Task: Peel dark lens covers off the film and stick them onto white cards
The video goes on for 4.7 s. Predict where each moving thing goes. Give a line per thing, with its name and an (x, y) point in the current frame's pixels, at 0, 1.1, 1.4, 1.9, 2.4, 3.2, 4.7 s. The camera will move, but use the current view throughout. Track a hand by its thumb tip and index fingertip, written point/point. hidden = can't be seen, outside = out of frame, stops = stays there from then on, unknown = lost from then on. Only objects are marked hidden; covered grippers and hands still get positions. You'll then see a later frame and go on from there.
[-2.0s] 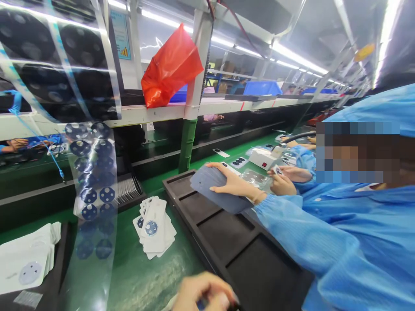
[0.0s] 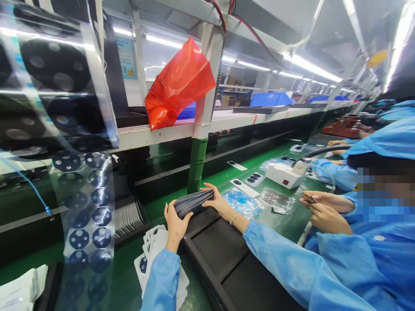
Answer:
stack of grey phone back panels: (193, 202) (190, 207) (190, 210) (189, 207) (187, 210) (191, 204) (191, 206)
left hand: (188, 212)/(177, 200) (188, 220)/(178, 205) (190, 220)/(179, 211) (188, 217)/(178, 210) (188, 221)/(178, 203) (188, 219)/(179, 205) (192, 218)/(171, 202)
right hand: (201, 194)/(202, 186) (199, 189)/(201, 187) (198, 189)/(200, 188) (196, 188)/(198, 188) (180, 218)/(174, 202) (176, 206)/(176, 197) (200, 190)/(200, 187)

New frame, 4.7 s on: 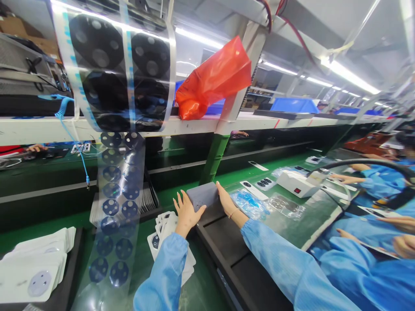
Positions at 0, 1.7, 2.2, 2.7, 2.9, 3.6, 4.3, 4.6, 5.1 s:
stack of white cards with dark lens covers: (169, 242) hidden (170, 259) (174, 255) (166, 242) (169, 255) (177, 251) (179, 253) (178, 255)

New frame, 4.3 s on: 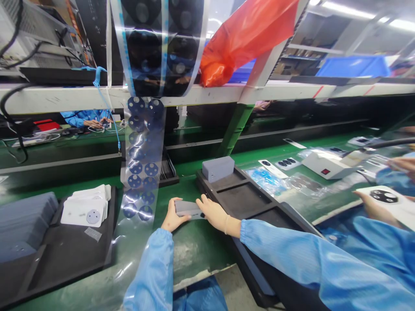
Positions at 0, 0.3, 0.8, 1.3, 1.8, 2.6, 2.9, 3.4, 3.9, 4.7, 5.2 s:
stack of white cards with dark lens covers: (191, 209) (193, 209) (192, 209) (199, 212) (187, 210) (184, 208) (195, 191) (227, 168) (234, 169) (222, 175) (220, 177)
right hand: (201, 215)/(198, 206) (204, 210)/(205, 205) (207, 199)/(200, 192) (179, 216)/(173, 213) (187, 216)/(186, 206) (182, 212)/(182, 204) (189, 194)/(180, 189) (219, 178)/(210, 174) (229, 177)/(221, 157) (221, 179)/(216, 170) (218, 181)/(216, 174)

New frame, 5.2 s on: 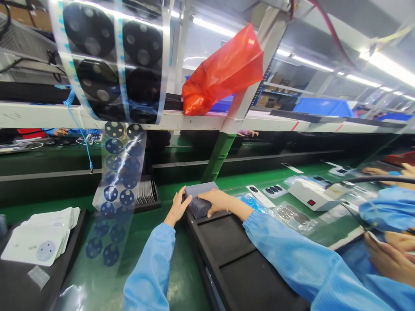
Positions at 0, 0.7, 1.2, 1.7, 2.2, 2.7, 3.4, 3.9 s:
left hand: (191, 195)/(187, 187) (200, 212)/(185, 183) (198, 219)/(190, 182) (199, 216)/(188, 183) (201, 214)/(189, 185) (205, 218)/(187, 186) (203, 211)/(186, 184) (201, 215)/(182, 182)
right hand: (200, 210)/(199, 202) (211, 215)/(199, 183) (208, 212)/(196, 191) (206, 211)/(191, 189) (225, 182)/(223, 181) (213, 185)/(212, 189) (197, 194)/(195, 182) (212, 212)/(211, 184)

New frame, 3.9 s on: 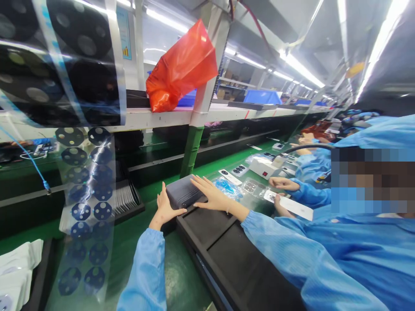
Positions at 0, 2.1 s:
right hand: (195, 204)/(190, 178) outside

